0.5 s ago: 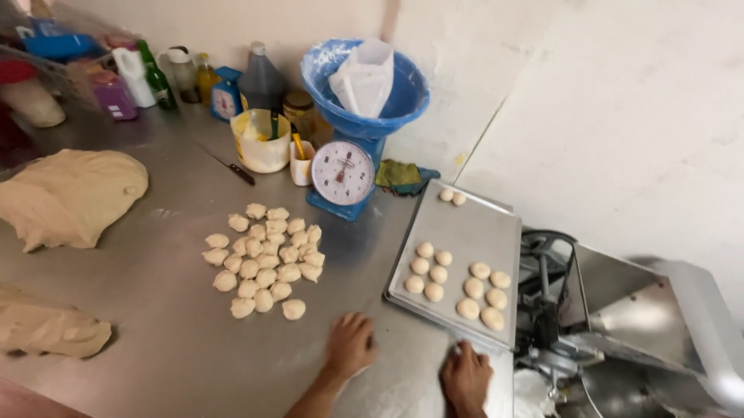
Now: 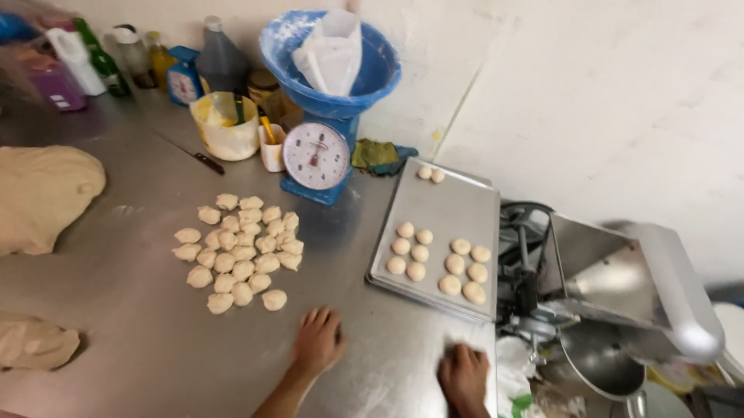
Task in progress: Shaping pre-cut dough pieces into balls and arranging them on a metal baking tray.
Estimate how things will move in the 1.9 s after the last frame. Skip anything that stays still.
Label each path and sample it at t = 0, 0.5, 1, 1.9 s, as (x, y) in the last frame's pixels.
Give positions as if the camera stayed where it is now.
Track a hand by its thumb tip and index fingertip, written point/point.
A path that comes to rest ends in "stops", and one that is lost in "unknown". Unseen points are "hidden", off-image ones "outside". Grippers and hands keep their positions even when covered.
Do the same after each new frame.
small dough ball: (322, 333) (328, 344) (350, 350) hidden
small dough ball: (459, 362) (461, 369) (458, 383) hidden
left hand: (342, 332)/(340, 326) (346, 337)/(342, 334) (364, 350)/(359, 343) (422, 180)/(421, 160)
right hand: (447, 359)/(451, 354) (452, 364)/(452, 356) (453, 378)/(451, 369) (459, 209)/(467, 199)

